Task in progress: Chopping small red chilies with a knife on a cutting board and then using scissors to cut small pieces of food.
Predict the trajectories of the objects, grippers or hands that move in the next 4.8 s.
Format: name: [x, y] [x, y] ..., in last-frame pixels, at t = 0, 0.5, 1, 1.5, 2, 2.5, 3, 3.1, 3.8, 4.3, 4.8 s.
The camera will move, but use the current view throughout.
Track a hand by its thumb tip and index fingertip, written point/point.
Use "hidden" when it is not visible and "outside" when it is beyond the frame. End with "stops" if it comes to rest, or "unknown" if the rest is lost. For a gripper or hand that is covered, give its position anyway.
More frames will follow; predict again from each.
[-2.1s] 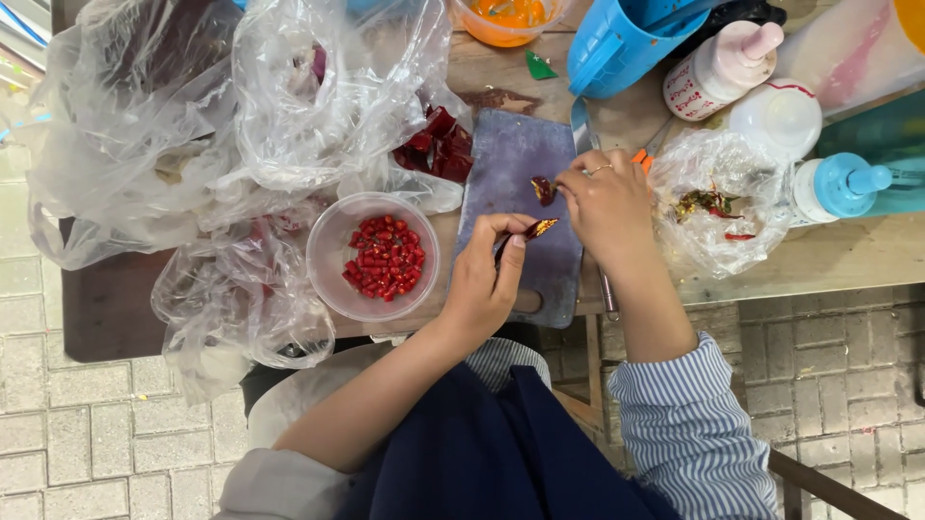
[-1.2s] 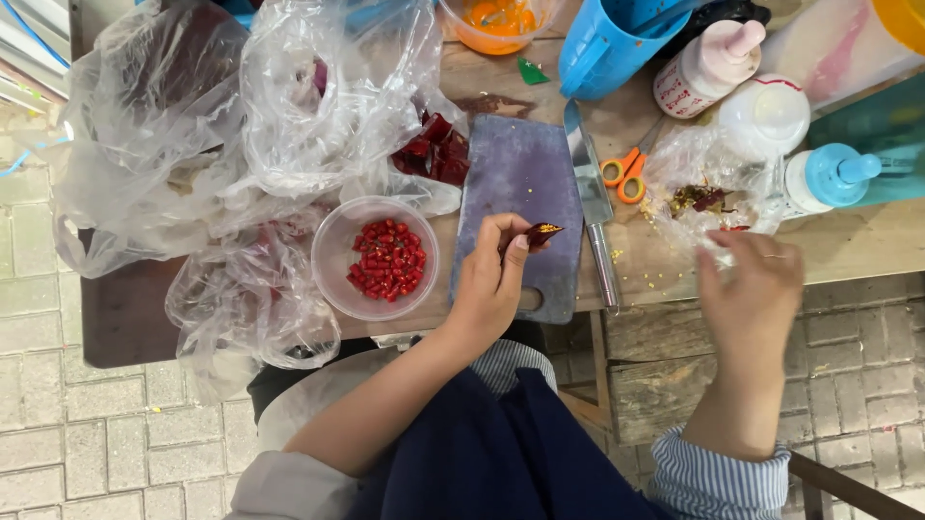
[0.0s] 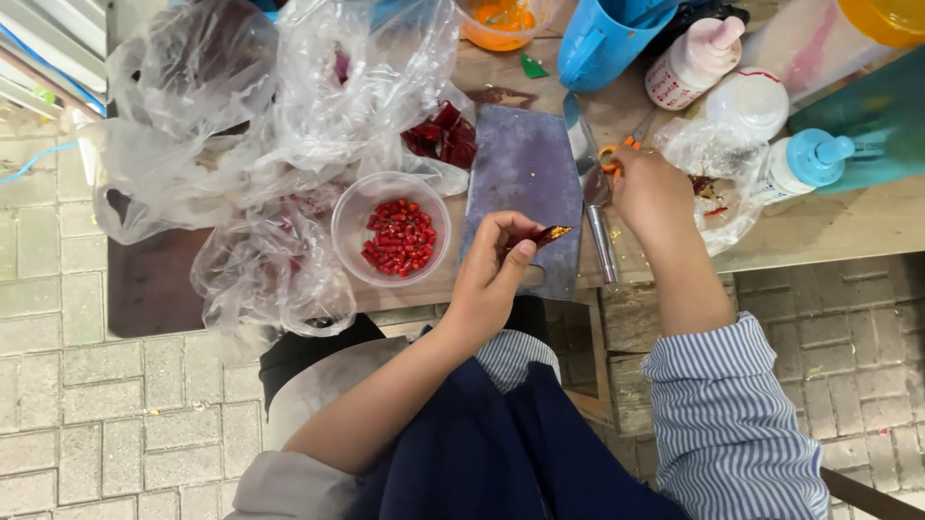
orange-handled scissors: [626, 149] [629, 150] [616, 158] [633, 169] [655, 185] [692, 209] [777, 263] [773, 262] [740, 247] [717, 251] [721, 248]
large dried red chili: [542, 237] [533, 253] [539, 254] [551, 240] [575, 243] [578, 229] [684, 187] [683, 188] [702, 189] stops
left hand: [526, 240]/[530, 227] [523, 240]/[531, 219] [537, 260]/[525, 226] [553, 249]/[535, 219] [577, 250]/[564, 222] [578, 236]/[571, 196] [678, 190]/[695, 158] [676, 190]/[693, 166] [682, 188]/[685, 192] [668, 193]/[675, 205] [666, 190]/[674, 201]
right hand: [620, 181]/[616, 166] [617, 184]/[615, 170] [611, 176]/[612, 162] [638, 160]/[634, 168] [637, 210]/[662, 176] [684, 227]/[705, 222] [800, 274]/[803, 286] [802, 273]/[799, 287] [758, 257]/[756, 264] [719, 258]/[721, 268] [722, 255]/[724, 265]

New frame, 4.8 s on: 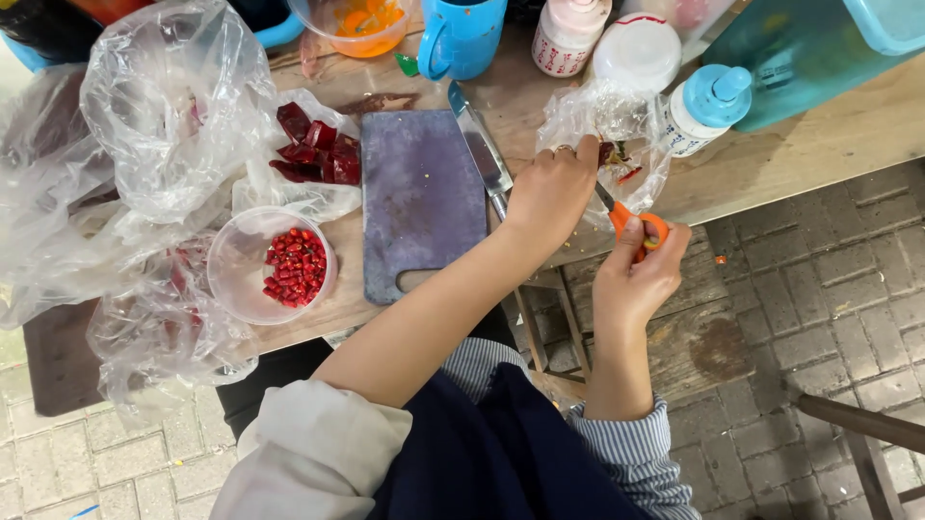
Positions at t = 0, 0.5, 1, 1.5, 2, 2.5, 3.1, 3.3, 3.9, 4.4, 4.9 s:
orange-handled scissors: [622, 217] [638, 219] [630, 211] [636, 209] [642, 205] [656, 204] [657, 189] [658, 188] [645, 194] [668, 200] [656, 198]
large dried red chili: [603, 152] [591, 152] [596, 152] [596, 151] [598, 151] [596, 151] [599, 157] [600, 157] [594, 156] [584, 146] [594, 149]
left hand: [567, 164]/[577, 174] [555, 158]/[566, 162] [564, 162]/[573, 162] [562, 163]/[572, 158] [568, 159]/[575, 153] [569, 176]/[577, 151] [587, 154]/[584, 156] [593, 151]/[589, 152] [572, 161]/[578, 157] [569, 138]/[572, 141] [573, 149]/[582, 140]
right hand: [635, 221]/[643, 231] [658, 228]/[667, 238] [656, 215]/[656, 229] [662, 215]/[661, 230] [670, 210]/[667, 226] [693, 206]/[687, 224] [690, 183]/[686, 193] [691, 177]/[688, 188] [679, 190]/[680, 203] [705, 196]/[703, 214] [691, 194]/[687, 212]

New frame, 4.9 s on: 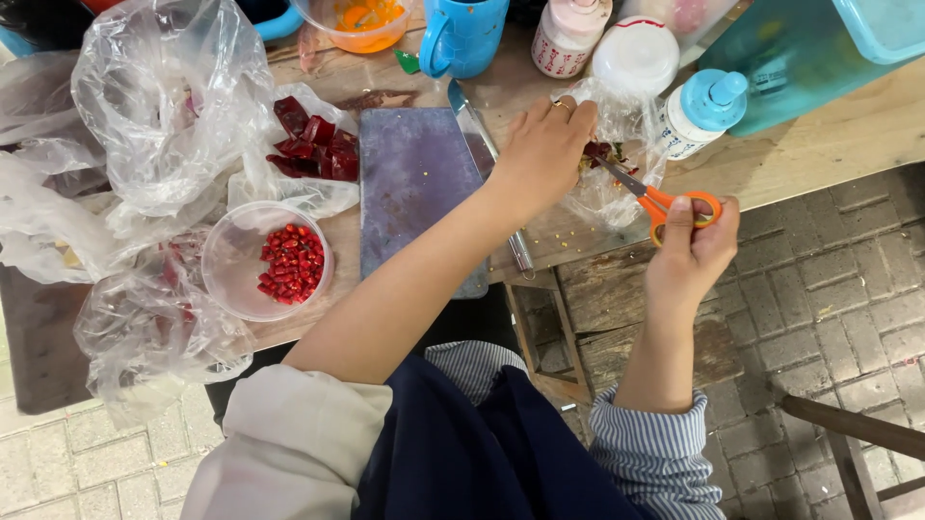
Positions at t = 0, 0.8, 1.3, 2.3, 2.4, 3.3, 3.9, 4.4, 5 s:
orange-handled scissors: [653, 199] [652, 200] [651, 206] [652, 200] [652, 198] [630, 195] [632, 209] [634, 225] [623, 214]
large dried red chili: [593, 150] [599, 151] [602, 170] [598, 146] [600, 139] [586, 136] [588, 112] stops
left hand: [571, 150]/[580, 141] [575, 152]/[585, 143] [602, 160]/[598, 156] [594, 161]/[599, 136] [598, 140]/[595, 129] [568, 134]/[576, 142] [579, 96]/[583, 101] [581, 100]/[582, 119] [584, 103]/[581, 127]
right hand: [688, 196]/[683, 213] [689, 199]/[688, 213] [684, 203]/[683, 213] [679, 191]/[675, 209] [679, 190]/[674, 207] [679, 197]/[663, 201] [643, 232]/[636, 204] [608, 247]/[609, 234] [649, 230]/[599, 237]

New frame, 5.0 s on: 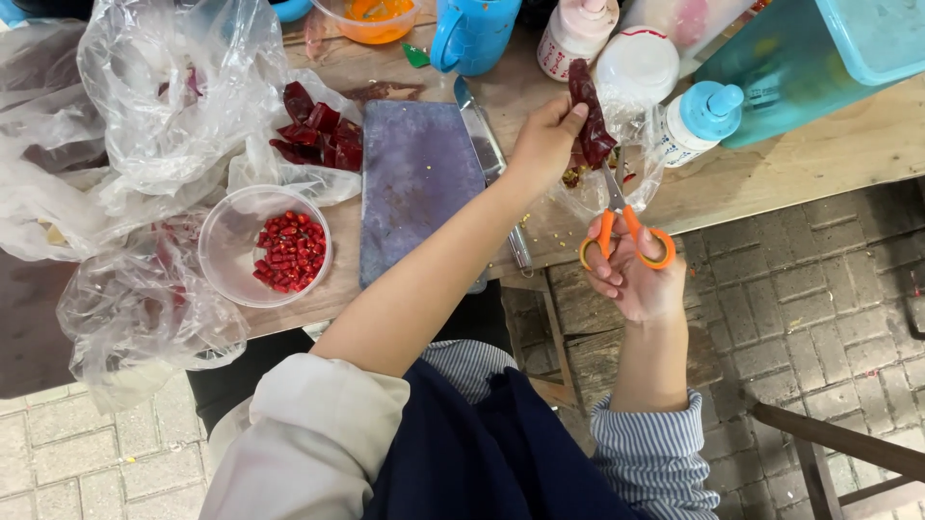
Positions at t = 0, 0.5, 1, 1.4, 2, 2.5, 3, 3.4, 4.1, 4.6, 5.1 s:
orange-handled scissors: [619, 214] [629, 203] [633, 194] [622, 204] [625, 197] [620, 204] [629, 202] [616, 209] [622, 202] [626, 191] [627, 184]
large dried red chili: [590, 118] [600, 126] [604, 132] [603, 121] [596, 125] [600, 129] [589, 121] [594, 122] [604, 147] [603, 152] [602, 155]
left hand: [583, 105]/[579, 128] [593, 121]/[603, 121] [597, 147]/[610, 122] [598, 140]/[606, 116] [587, 143]/[600, 113] [588, 148]/[597, 90] [583, 129]/[586, 117] [589, 126]/[584, 134] [598, 159]/[598, 163] [596, 162]/[596, 163] [593, 169]/[593, 170]
right hand: [643, 229]/[594, 235] [661, 219]/[604, 219] [677, 215]/[605, 215] [656, 220]/[592, 217] [666, 214]/[600, 216] [643, 218]/[598, 222] [651, 218]/[602, 221] [638, 229]/[591, 230] [645, 219]/[596, 217] [650, 205]/[604, 208] [651, 193]/[606, 198]

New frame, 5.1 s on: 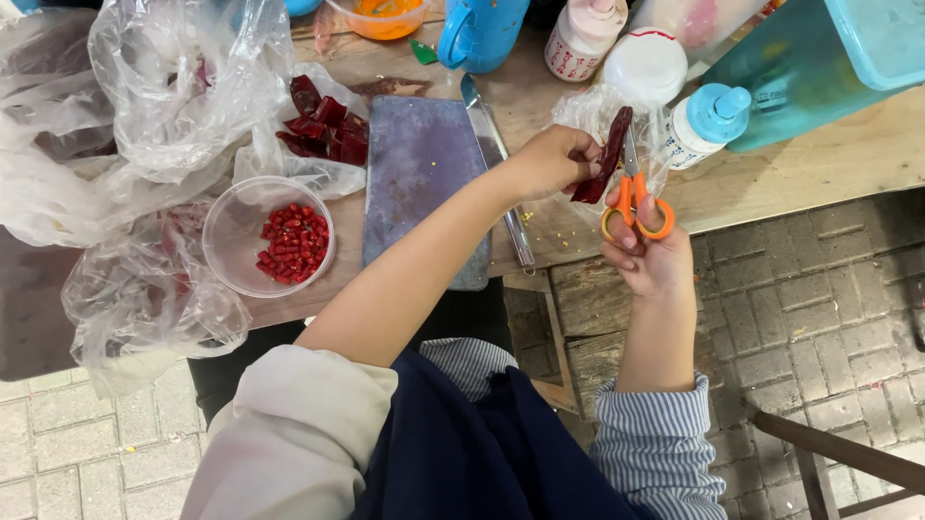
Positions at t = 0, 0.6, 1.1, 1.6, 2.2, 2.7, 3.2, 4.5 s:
orange-handled scissors: [632, 185] [640, 193] [617, 202] [596, 206] [610, 212] [599, 213] [587, 215] [627, 221]
large dried red chili: [607, 156] [608, 130] [607, 131] [589, 123] [598, 142] [587, 149] [581, 148] [605, 139]
left hand: [598, 170]/[598, 171] [599, 136]/[600, 132] [595, 131]/[602, 130] [588, 128]/[592, 118] [611, 123]/[596, 133] [597, 125]/[589, 138] [591, 123]/[589, 128] [607, 131]/[622, 105]
right hand: [655, 194]/[610, 198] [653, 210]/[613, 208] [611, 217]/[594, 214] [579, 225]/[576, 219] [590, 229]/[589, 223] [585, 225]/[581, 224] [567, 232]/[577, 225] [642, 251]/[641, 231]

